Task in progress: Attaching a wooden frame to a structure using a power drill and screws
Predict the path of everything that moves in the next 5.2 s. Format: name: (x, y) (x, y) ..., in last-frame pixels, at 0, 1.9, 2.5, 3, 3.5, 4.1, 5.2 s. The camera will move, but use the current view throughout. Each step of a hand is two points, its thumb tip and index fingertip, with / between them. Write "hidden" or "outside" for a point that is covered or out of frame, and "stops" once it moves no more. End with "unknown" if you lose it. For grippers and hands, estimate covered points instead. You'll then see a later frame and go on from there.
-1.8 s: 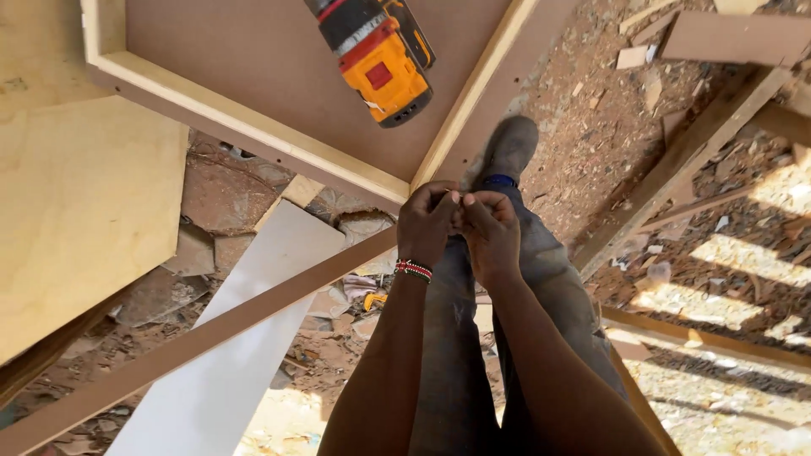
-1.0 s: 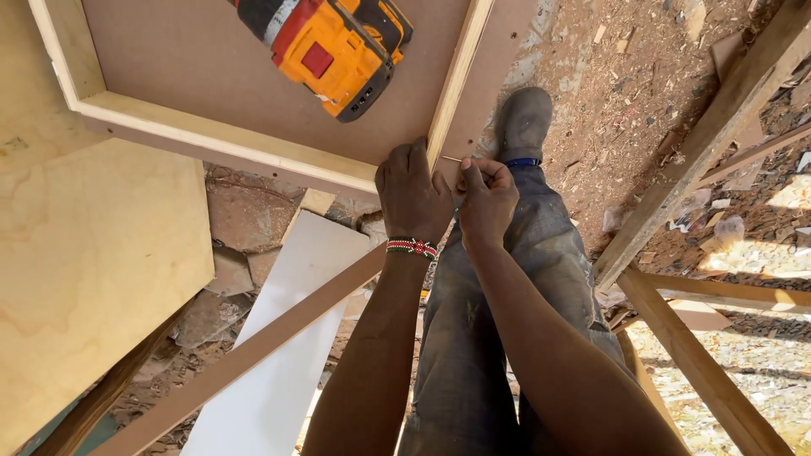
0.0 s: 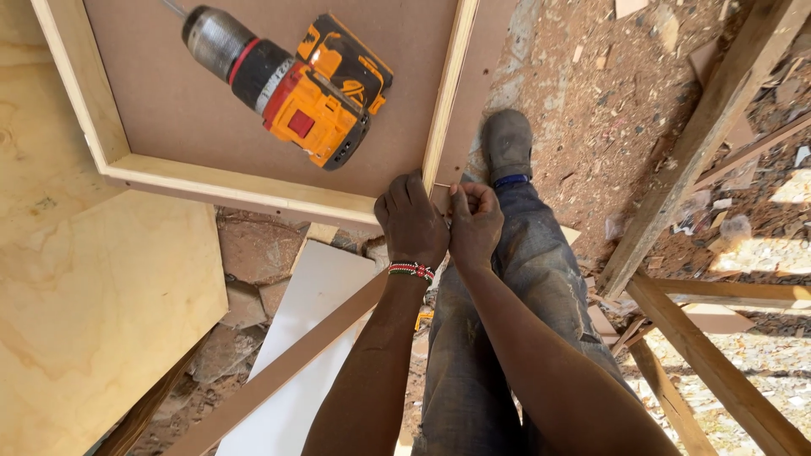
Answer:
metal screw: hidden hidden hidden hidden (472, 151) (447, 203) (443, 201)

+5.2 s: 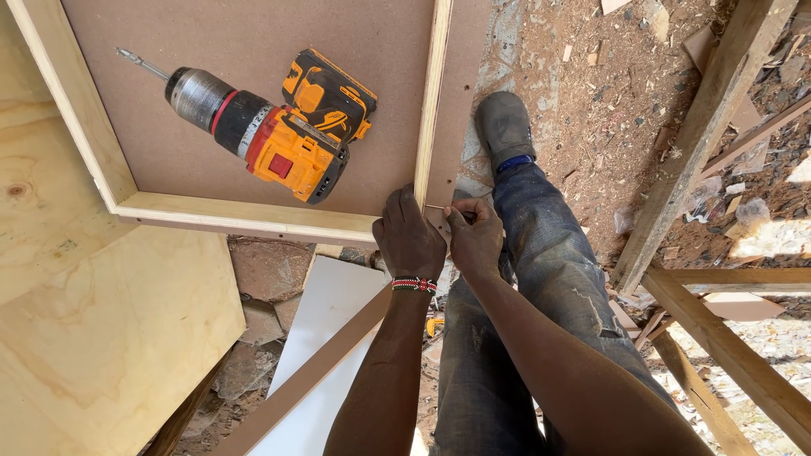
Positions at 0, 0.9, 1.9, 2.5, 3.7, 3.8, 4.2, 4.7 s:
orange and black cordless drill: (286, 134) (286, 134) (286, 134) (286, 134) (311, 152) (305, 149) (598, 239) (606, 309)
metal screw: (436, 208) (437, 206) (482, 113) (452, 116) (365, 245) (342, 220) (436, 179) (501, 195)
left hand: (423, 214)/(409, 186) (431, 209)/(409, 184) (437, 239)/(412, 188) (413, 241)/(400, 191) (390, 241)/(394, 239) (396, 251)/(397, 250) (446, 184)/(450, 179) (513, 200)/(517, 194)
right hand: (454, 205)/(453, 207) (454, 202)/(454, 206) (497, 104)/(506, 110) (469, 112)/(471, 117) (307, 164)/(288, 105) (298, 155)/(284, 117) (557, 248)/(561, 280) (579, 296)/(564, 301)

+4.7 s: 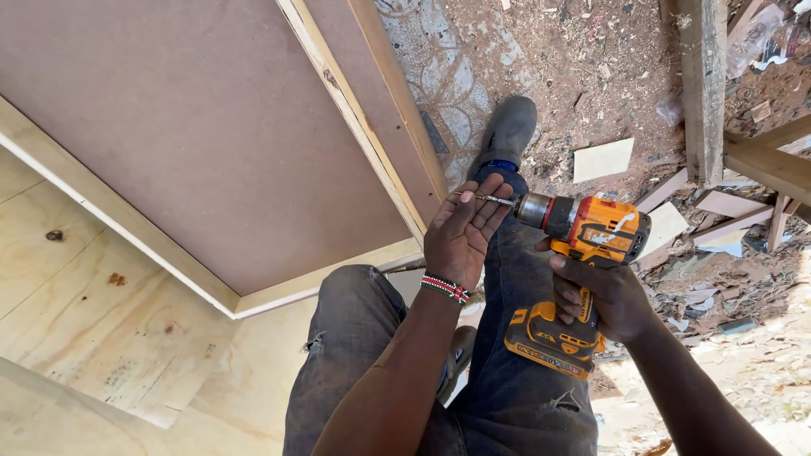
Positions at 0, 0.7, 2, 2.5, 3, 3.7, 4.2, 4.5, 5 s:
orange and black cordless drill: (585, 260) (558, 274) (516, 265) (511, 270) (504, 280) (497, 283) stops
metal screw: (461, 195) (452, 209) (434, 223) (435, 224) (437, 228) (435, 226) (434, 225) (431, 225) (427, 223)
left hand: (471, 196)/(477, 185) (463, 208)/(468, 202) (444, 219)/(442, 207) (444, 221)/(441, 206) (446, 225)/(443, 210) (445, 225)/(442, 210) (443, 224)/(441, 210) (440, 223)/(443, 210) (411, 179)/(395, 195)
right hand: (554, 259)/(542, 268) (532, 291)/(522, 271) (508, 263)/(497, 271) (492, 269)/(488, 280) (480, 277)/(474, 287) (480, 284)/(474, 291) (478, 279)/(473, 289) (477, 278)/(472, 287) (472, 281)/(465, 288)

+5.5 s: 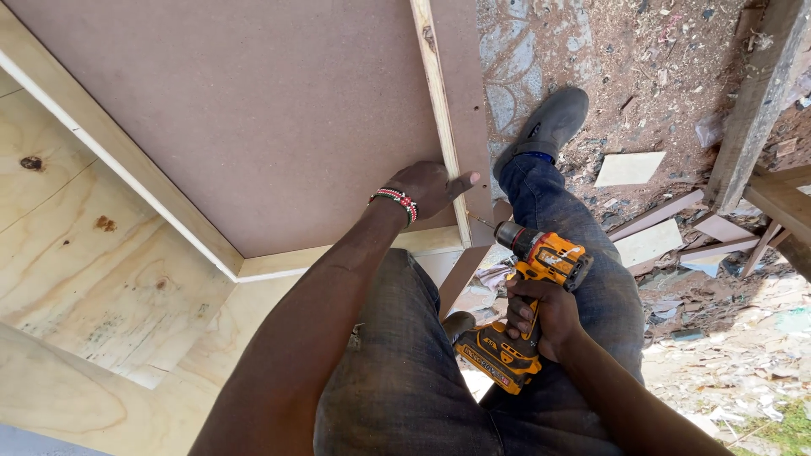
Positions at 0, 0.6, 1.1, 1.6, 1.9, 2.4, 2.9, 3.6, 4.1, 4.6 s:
orange and black cordless drill: (535, 289) (531, 286) (530, 285) (528, 283) (524, 280) (520, 275) (518, 279) (519, 275) (518, 269) (531, 276)
right hand: (514, 287)/(504, 291) (537, 280)/(505, 282) (541, 275)/(504, 281) (534, 276)/(500, 282) (511, 278)/(495, 284) (503, 274)/(492, 281) (502, 274)/(493, 281) (498, 270)/(490, 275) (494, 268)/(488, 272) (509, 275)/(497, 267)

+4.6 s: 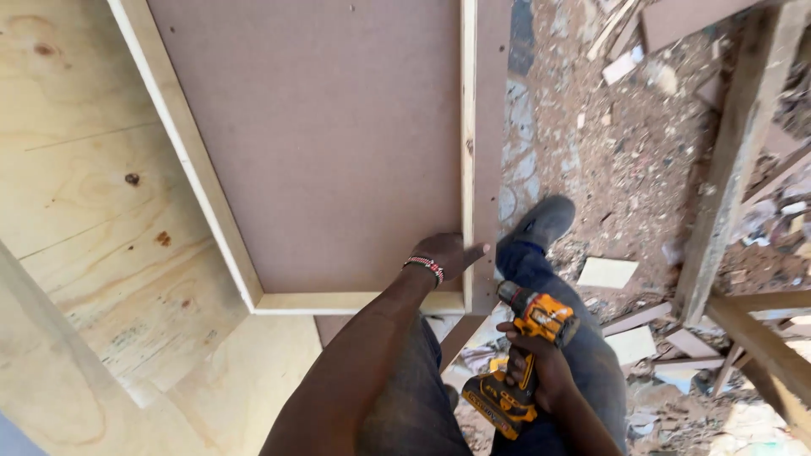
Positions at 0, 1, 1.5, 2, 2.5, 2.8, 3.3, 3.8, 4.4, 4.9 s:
orange and black cordless drill: (530, 342) (578, 191) (600, 113) (616, 118) (676, 147) (777, 107) outside outside (634, 18) (633, 18)
metal screw: hidden outside outside outside (536, 87) (572, 51) outside outside outside outside
left hand: (490, 242)/(457, 261) outside outside outside (519, 82)/(525, 77) (558, 42)/(566, 39) outside outside outside outside
right hand: (511, 338)/(501, 331) (550, 188)/(534, 184) (561, 110)/(538, 114) (580, 123)/(560, 125) (634, 154)/(610, 163) (722, 128)/(678, 137) outside (627, 66)/(611, 70) (595, 65)/(588, 74) (599, 57)/(596, 72)

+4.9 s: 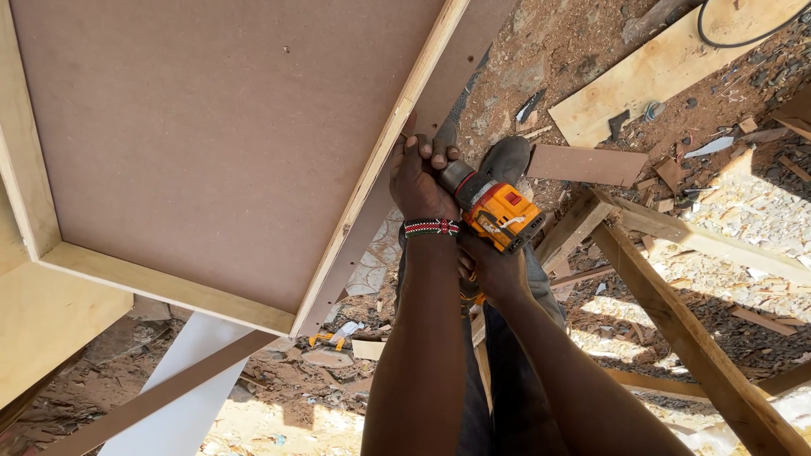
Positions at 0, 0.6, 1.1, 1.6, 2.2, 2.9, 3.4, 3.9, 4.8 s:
orange and black cordless drill: (492, 223) (492, 222) (493, 221) (487, 221) (479, 224) (473, 236) (472, 232) stops
left hand: (416, 135)/(416, 143) (415, 133)/(415, 143) (417, 132)/(416, 140) (419, 132)/(430, 141) (428, 154)/(384, 127) (426, 153)/(382, 123) (420, 150)/(392, 88) (419, 151)/(393, 93) (415, 146)/(395, 88)
right hand: (460, 235)/(454, 242) (462, 234)/(456, 252) (469, 233)/(464, 258) (457, 228)/(456, 237) (458, 221)/(448, 221) (448, 224)/(439, 226) (439, 224)/(433, 228) (432, 222)/(428, 228) (424, 220)/(425, 228)

